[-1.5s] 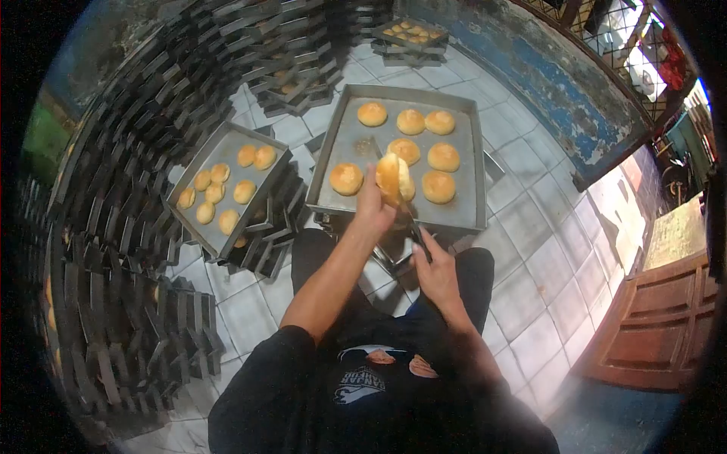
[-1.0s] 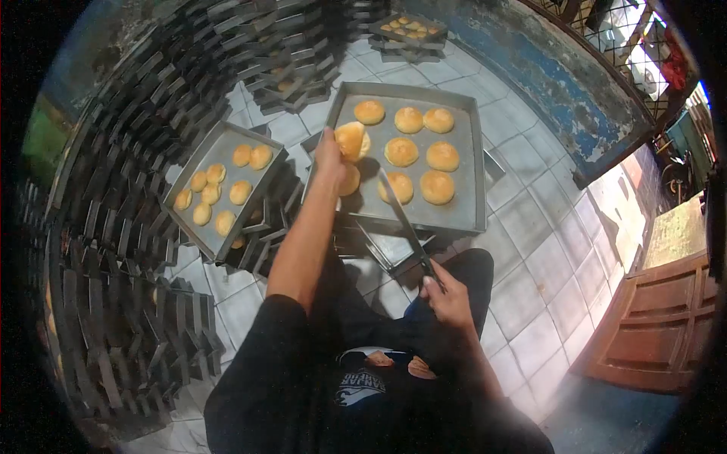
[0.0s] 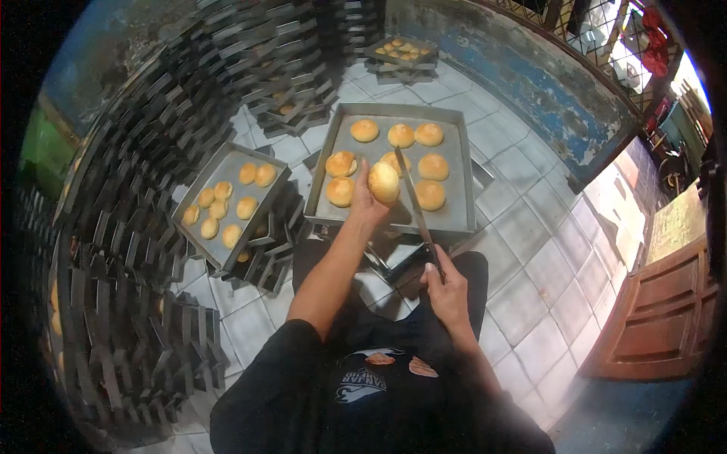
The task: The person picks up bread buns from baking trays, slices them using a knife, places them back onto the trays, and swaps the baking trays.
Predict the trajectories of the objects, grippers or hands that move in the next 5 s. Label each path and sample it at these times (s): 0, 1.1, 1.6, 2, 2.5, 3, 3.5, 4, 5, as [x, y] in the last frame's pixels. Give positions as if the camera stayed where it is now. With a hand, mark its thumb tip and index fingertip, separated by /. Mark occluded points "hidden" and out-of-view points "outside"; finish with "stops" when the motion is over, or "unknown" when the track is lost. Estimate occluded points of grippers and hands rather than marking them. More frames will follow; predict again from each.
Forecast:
long knife with black handle: [421, 219] [414, 192] [406, 204] [406, 201] [403, 205] [402, 216] [476, 247] [470, 235] [435, 217]
golden bread bun: [384, 182] [404, 199] [394, 195] [403, 200] [400, 200] [398, 196] [382, 206] stops
golden bread bun: [429, 195] [429, 195] [429, 195] [429, 195] [429, 195] [429, 195] [429, 195] [442, 198] [415, 184]
left hand: [362, 159]/[382, 160] [385, 171]/[403, 176] [376, 165]/[392, 172] [381, 170]/[400, 177] [375, 172]/[397, 178] [373, 171]/[395, 176] [425, 174]/[416, 177] [454, 197]/[444, 184] [396, 162]/[411, 164]
right hand: [429, 266]/[436, 246] [423, 240]/[429, 218] [418, 247]/[423, 225] [417, 241]/[421, 222] [413, 247]/[418, 228] [412, 249]/[415, 231] [482, 294]/[481, 279] [472, 280]/[474, 263] [440, 267]/[449, 246]

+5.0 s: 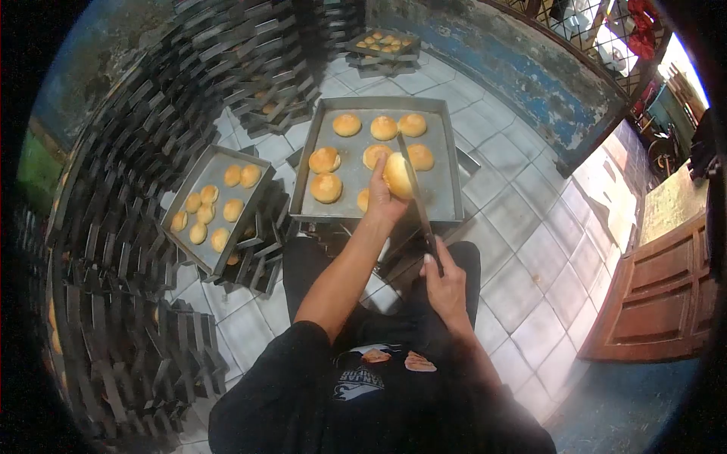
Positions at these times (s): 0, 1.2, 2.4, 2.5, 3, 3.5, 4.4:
long knife with black handle: [420, 208] [407, 221] [469, 254] [482, 256] [470, 235] [468, 217] [425, 190]
golden bread bun: [399, 176] [383, 184] [439, 191] stops
golden bread bun: [419, 158] [419, 158] [419, 158] [419, 158] [422, 158] [424, 146] [408, 175]
left hand: [379, 154]/[394, 156] [365, 153]/[380, 157] [401, 149]/[407, 153] [411, 143]/[408, 146] [430, 154]/[414, 147] [406, 136]/[417, 132] [391, 154]/[404, 155]
right hand: [428, 258]/[436, 237] [421, 264]/[426, 242] [475, 310]/[472, 296] [484, 305]/[481, 292] [473, 286]/[471, 271] [466, 271]/[470, 253] [433, 246]/[439, 225]

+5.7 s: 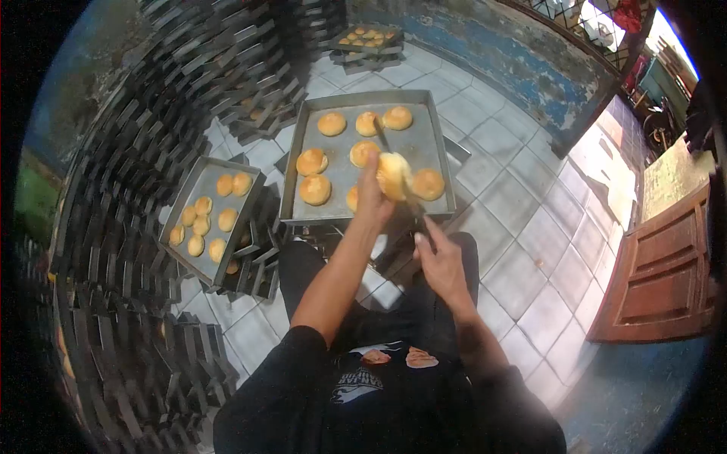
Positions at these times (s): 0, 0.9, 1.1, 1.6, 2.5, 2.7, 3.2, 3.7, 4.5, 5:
long knife with black handle: [408, 188] [402, 210] [409, 195] [445, 241] [409, 200] [386, 206] [397, 211] [390, 206] [387, 210] [391, 211]
golden bread bun: [394, 176] [384, 168] [401, 168] [409, 151] stops
golden bread bun: [363, 154] [363, 154] [363, 154] [363, 154] [364, 154] [356, 164] [364, 168] [363, 172] [361, 172] [372, 178]
left hand: [368, 152]/[387, 153] [358, 146]/[381, 147] [380, 155]/[401, 156] [379, 124]/[367, 122] [345, 135]/[358, 133] [330, 140]/[350, 142] [340, 141]/[362, 148] [340, 144]/[362, 152] [333, 143]/[357, 151] [345, 145]/[371, 156]
right hand: [420, 237]/[423, 216] [415, 252]/[417, 233] [418, 231]/[420, 213] [450, 296]/[453, 280] [424, 259]/[424, 238] [407, 264]/[413, 240] [415, 266]/[420, 244] [409, 258]/[411, 235] stops

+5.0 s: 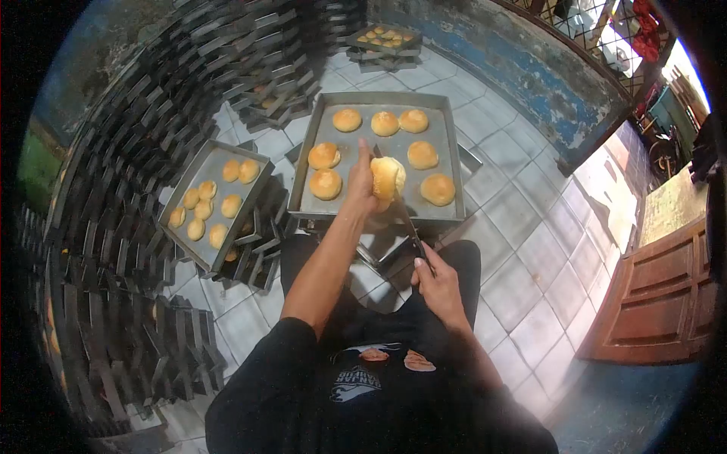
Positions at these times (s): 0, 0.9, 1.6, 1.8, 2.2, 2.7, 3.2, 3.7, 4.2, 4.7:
long knife with black handle: [404, 213] [403, 225] [455, 224] [453, 219] [423, 194] [379, 203] [389, 182] [390, 195] [389, 212] [391, 206]
golden bread bun: [387, 178] [378, 161] stops
golden bread bun: [346, 119] [346, 119] [347, 123] [352, 122] [357, 129] [347, 155] [371, 169] [366, 166] [359, 168] [376, 174]
left hand: [364, 142]/[388, 156] [351, 131]/[376, 140] [342, 106]/[332, 110] [363, 115]/[345, 111] [338, 111]/[352, 115] [318, 140]/[337, 139] [351, 145]/[370, 149] [345, 143]/[359, 146] [345, 144]/[358, 146] [361, 150]/[373, 153]
right hand: [418, 257]/[419, 237] [422, 277]/[418, 260] [456, 271]/[459, 254] [455, 272]/[457, 255] [434, 253]/[435, 235] [394, 258]/[400, 235] [402, 238]/[409, 216] [405, 248]/[410, 224] [407, 263]/[409, 241] [406, 257]/[409, 236]

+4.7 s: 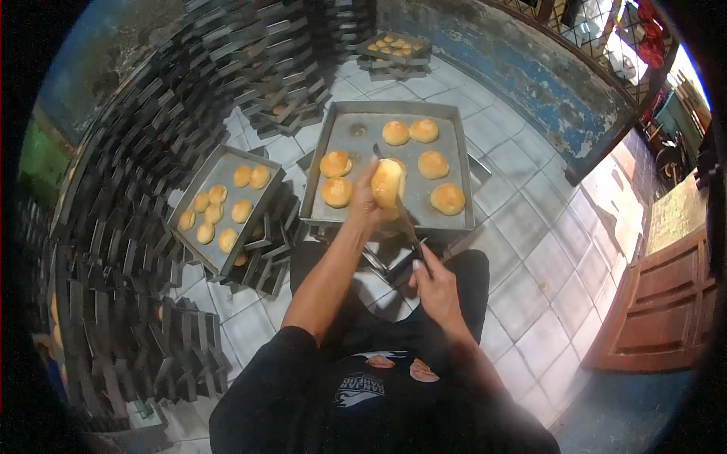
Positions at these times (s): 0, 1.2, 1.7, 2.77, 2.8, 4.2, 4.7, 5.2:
long knife with black handle: [403, 215] [458, 227] [482, 222] [409, 202] [407, 203] [412, 208] [416, 205] [412, 220]
golden bread bun: [387, 183] [353, 142] stops
golden bread bun: [395, 133] [395, 133] [398, 134] [370, 160] [371, 163] [392, 182] [395, 188] [382, 185]
left hand: [374, 160]/[386, 163] [345, 108]/[339, 111] [407, 119]/[397, 120] [349, 138]/[366, 141] [349, 140]/[365, 143] [368, 152]/[389, 161] [371, 156]/[394, 166] [361, 152]/[387, 161]
right hand: [417, 265]/[420, 245] [466, 282]/[469, 267] [478, 271]/[482, 255] [424, 265]/[432, 241] [420, 266]/[429, 241] [425, 265]/[430, 244] [431, 254]/[437, 231] [431, 270]/[435, 248]

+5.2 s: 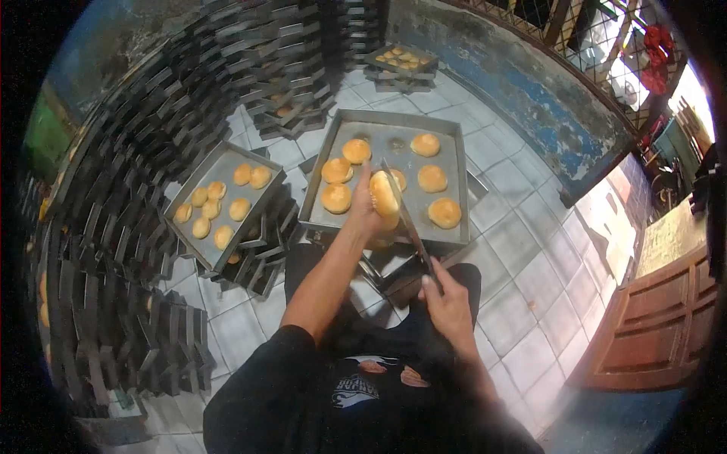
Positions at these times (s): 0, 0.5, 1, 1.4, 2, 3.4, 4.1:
long knife with black handle: [411, 229] [412, 220] [412, 217] [410, 224] [409, 210] [428, 237] [467, 240]
golden bread bun: [384, 194] [390, 191] [399, 202] [394, 197] [401, 203] [390, 184] hidden
left hand: [366, 160]/[390, 171] [371, 157]/[389, 168] [385, 168]/[401, 177] [378, 164]/[398, 176] [372, 170]/[402, 178] [366, 155]/[378, 163] [406, 117]/[397, 116]
right hand: [427, 279]/[432, 258] [424, 267]/[427, 248] [422, 262]/[424, 242] [419, 270]/[422, 251] [419, 252]/[423, 233] [437, 273]/[439, 258] [467, 286]/[475, 275]

